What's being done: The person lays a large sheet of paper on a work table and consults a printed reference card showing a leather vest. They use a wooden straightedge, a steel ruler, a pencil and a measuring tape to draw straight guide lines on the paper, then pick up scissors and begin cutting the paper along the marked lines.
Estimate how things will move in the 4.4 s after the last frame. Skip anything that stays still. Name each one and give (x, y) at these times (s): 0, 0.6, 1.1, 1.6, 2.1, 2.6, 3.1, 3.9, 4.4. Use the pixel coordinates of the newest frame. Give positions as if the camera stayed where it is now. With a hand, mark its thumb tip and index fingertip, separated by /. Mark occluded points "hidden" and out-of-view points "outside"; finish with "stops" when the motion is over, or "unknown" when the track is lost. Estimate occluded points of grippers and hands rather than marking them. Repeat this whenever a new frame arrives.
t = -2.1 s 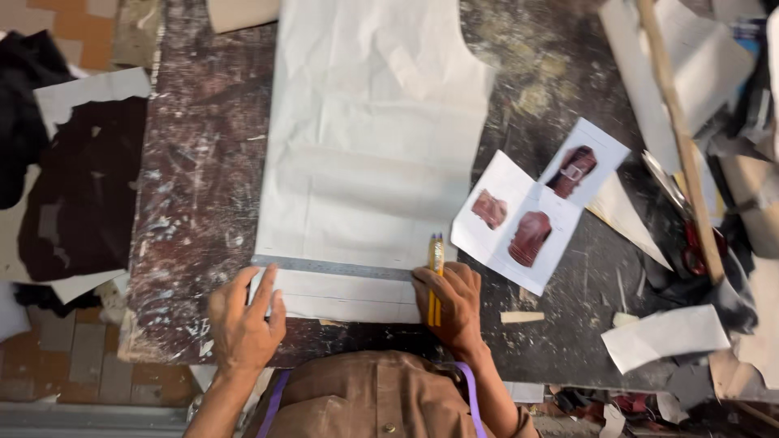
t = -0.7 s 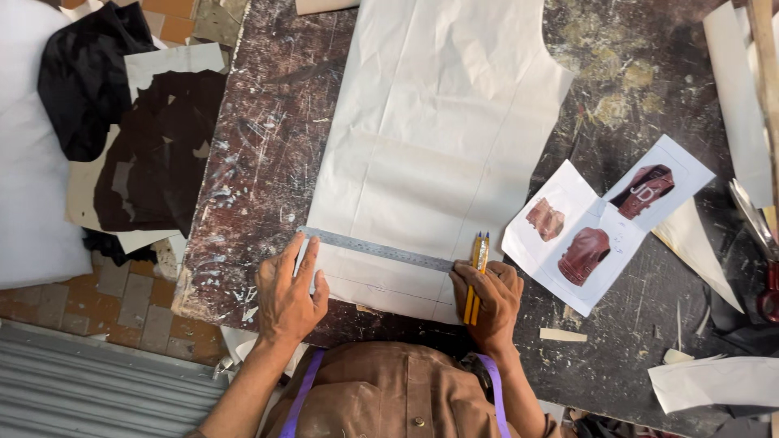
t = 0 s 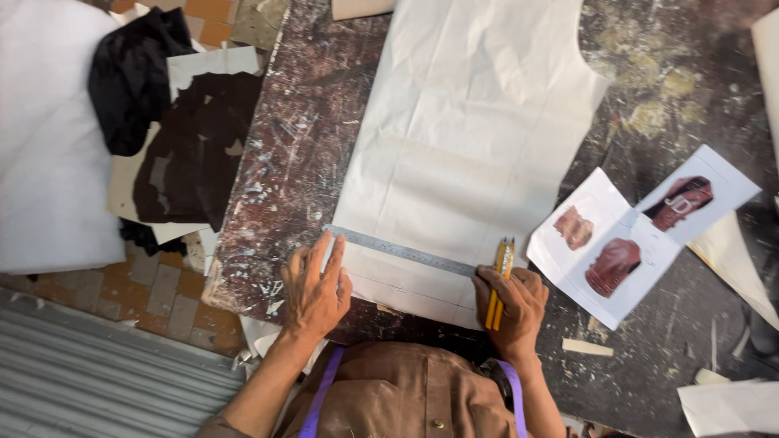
yellow pencil and pen bunch: (500, 283) (504, 280) (383, 221) (425, 247) (514, 296) (502, 314) (503, 313) (501, 279) (513, 276)
left hand: (340, 276)/(339, 238) (398, 292)/(393, 246) (403, 300)/(394, 249) (398, 302)/(395, 252) (390, 301)/(385, 250) (380, 266)/(380, 242) (378, 262)/(379, 243) (364, 242)/(366, 235) (330, 220)/(330, 201)
right hand: (475, 278)/(483, 270) (478, 276)/(484, 265) (369, 221)/(366, 214) (406, 250)/(410, 241) (488, 300)/(498, 271) (475, 316)/(483, 298) (475, 316)/(483, 301) (490, 288)/(484, 271) (484, 271)/(491, 262)

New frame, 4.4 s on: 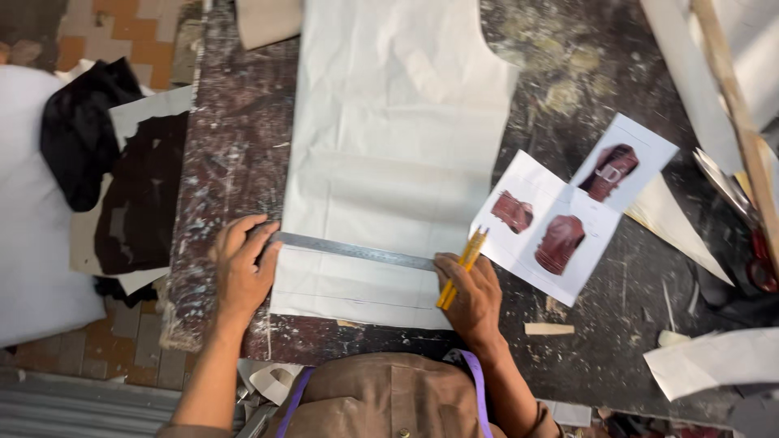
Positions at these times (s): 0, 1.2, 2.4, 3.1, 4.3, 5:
steel ruler: (355, 252) (354, 243) (353, 242) (352, 238) (491, 229) (473, 270)
yellow pencil and pen bunch: (463, 269) (471, 257) (466, 252) (460, 248) (559, 303) (604, 324)
left hand: (279, 244)/(275, 225) (281, 239)/(280, 224) (274, 230)/(273, 213) (284, 222)/(263, 198) (260, 220)/(245, 205) (256, 232)/(248, 223)
right hand: (436, 268)/(439, 258) (438, 260)/(446, 250) (436, 260)/(443, 248) (435, 261)/(436, 245) (533, 322)/(535, 295) (560, 314)/(579, 309)

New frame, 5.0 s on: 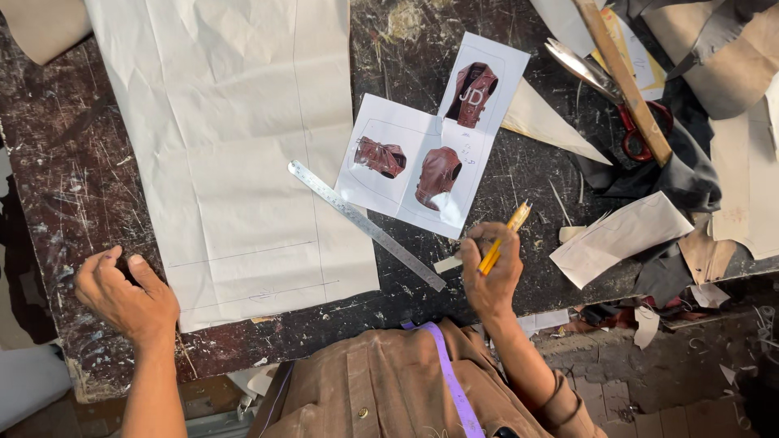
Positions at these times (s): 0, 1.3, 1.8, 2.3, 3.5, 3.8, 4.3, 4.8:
yellow pencil and pen bunch: (505, 238) (499, 215) (500, 214) (500, 213) (496, 207) stops
left hand: (131, 257)/(120, 251) (133, 263)/(119, 254) (132, 259)/(119, 252) (132, 261)/(120, 253) (317, 275)/(309, 253) (296, 279)/(287, 257) (167, 278)/(159, 269) (174, 280)/(161, 272)
right hand: (466, 241)/(481, 231) (464, 222)/(475, 217) (465, 221)/(475, 215) (467, 222)/(476, 214) (465, 216)/(472, 207) stops

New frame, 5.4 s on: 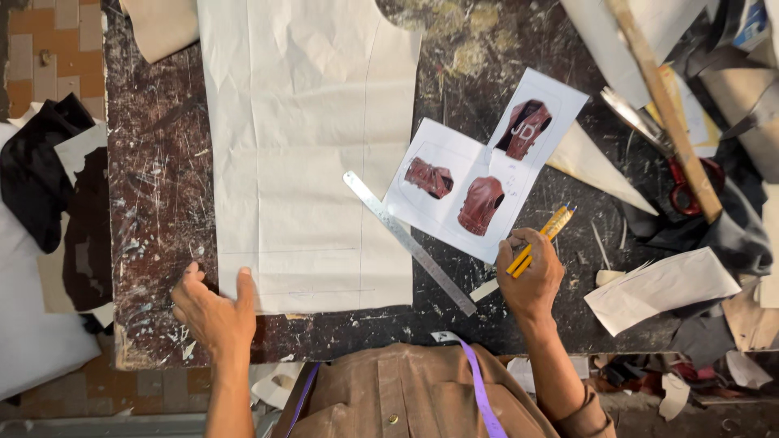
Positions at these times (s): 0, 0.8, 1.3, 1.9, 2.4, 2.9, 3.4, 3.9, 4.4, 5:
yellow pencil and pen bunch: (540, 241) (626, 160) (387, 226) (387, 226) (387, 226) (479, 191) (494, 171) stops
printed vest reference card: (486, 170) (558, 93) (562, 114) stops
red-handled scissors: (667, 151) (667, 151) (667, 151) (683, 152) (681, 170) (667, 274) (493, 267) (475, 280) (459, 291) (448, 371)
large white paper pattern: (310, 122) (299, 146) (298, 121) (302, 132) (290, 130) (290, 130) (290, 130) (290, 130) (281, 135) (315, 145)
left hand: (247, 273)/(194, 262) (254, 289)/(245, 291) (262, 283)/(252, 285) (264, 285)/(250, 283) (311, 262)/(293, 238) (471, 178)/(482, 168) (477, 260)/(478, 255) unknown
right hand: (503, 242)/(516, 232) (560, 164)/(607, 132) (448, 266)/(440, 237) (692, 183)/(702, 133) (662, 193)/(710, 207) (597, 268)/(586, 280) (463, 290)/(478, 290) unknown

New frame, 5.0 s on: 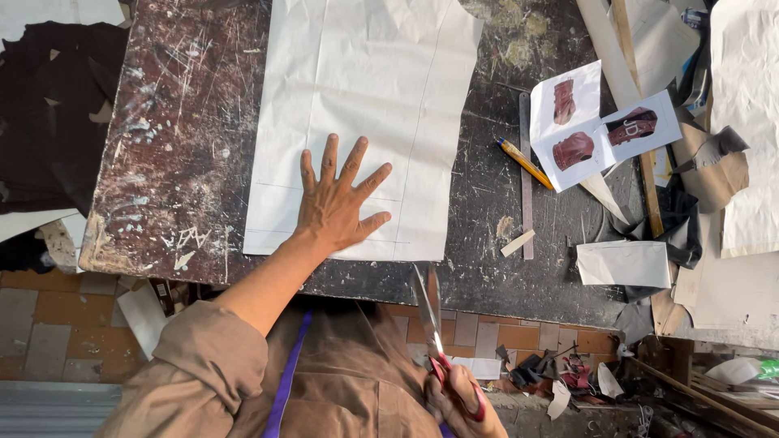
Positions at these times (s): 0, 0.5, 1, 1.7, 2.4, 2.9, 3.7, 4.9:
yellow pencil and pen bunch: (525, 163) (525, 163) (525, 163) (475, 211) (423, 244) (423, 248) (426, 234) (532, 171)
red-handled scissors: (437, 344) (400, 313) (489, 250) stops
left hand: (398, 215)/(397, 160) (406, 206)/(403, 147) (403, 201)/(402, 147) (383, 198)/(383, 146) (381, 202)/(382, 153) (381, 203)/(381, 155) (381, 200)/(380, 149) (381, 200)/(381, 148)
right hand: (444, 378)/(438, 387) (386, 325)/(383, 347) (501, 278)/(509, 264) (481, 200)/(460, 184) (399, 223)/(400, 216) (403, 229)/(410, 213) (404, 212)/(412, 199) (511, 203)/(529, 197)

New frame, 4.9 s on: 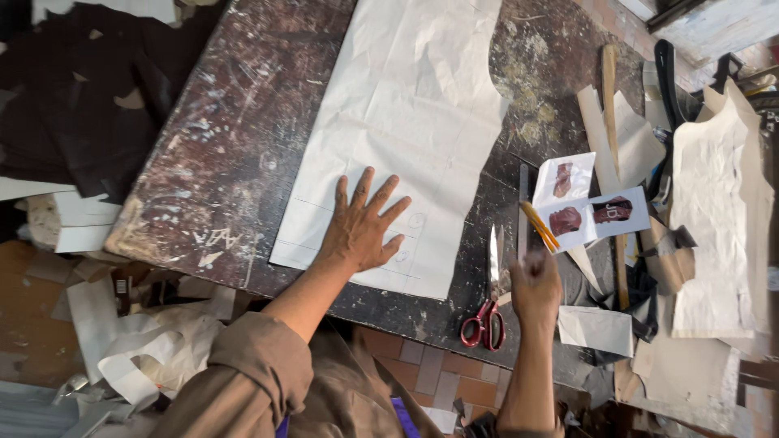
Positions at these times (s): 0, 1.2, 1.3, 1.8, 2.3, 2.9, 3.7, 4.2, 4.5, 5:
yellow pencil and pen bunch: (539, 226) (539, 226) (539, 226) (539, 226) (539, 226) (539, 226) (542, 232) (504, 245) (408, 273) (406, 251)
red-handled scissors: (492, 296) (478, 339) (463, 357) (452, 383) (472, 359) (414, 372) (502, 289) stops
left hand: (406, 236)/(414, 191) (418, 239)/(424, 188) (417, 240)/(423, 189) (425, 246)/(427, 199) (424, 247)/(430, 200) (427, 249)/(434, 202) (388, 213)/(404, 169) unknown
right hand: (514, 259)/(528, 257) (462, 333)/(458, 352) (463, 355)/(446, 383) (465, 399)/(435, 408) (477, 362)/(453, 372) (421, 395)/(393, 401) (542, 242)/(551, 227) (512, 233)/(509, 215) (400, 253)/(403, 242) (388, 231)/(391, 223)

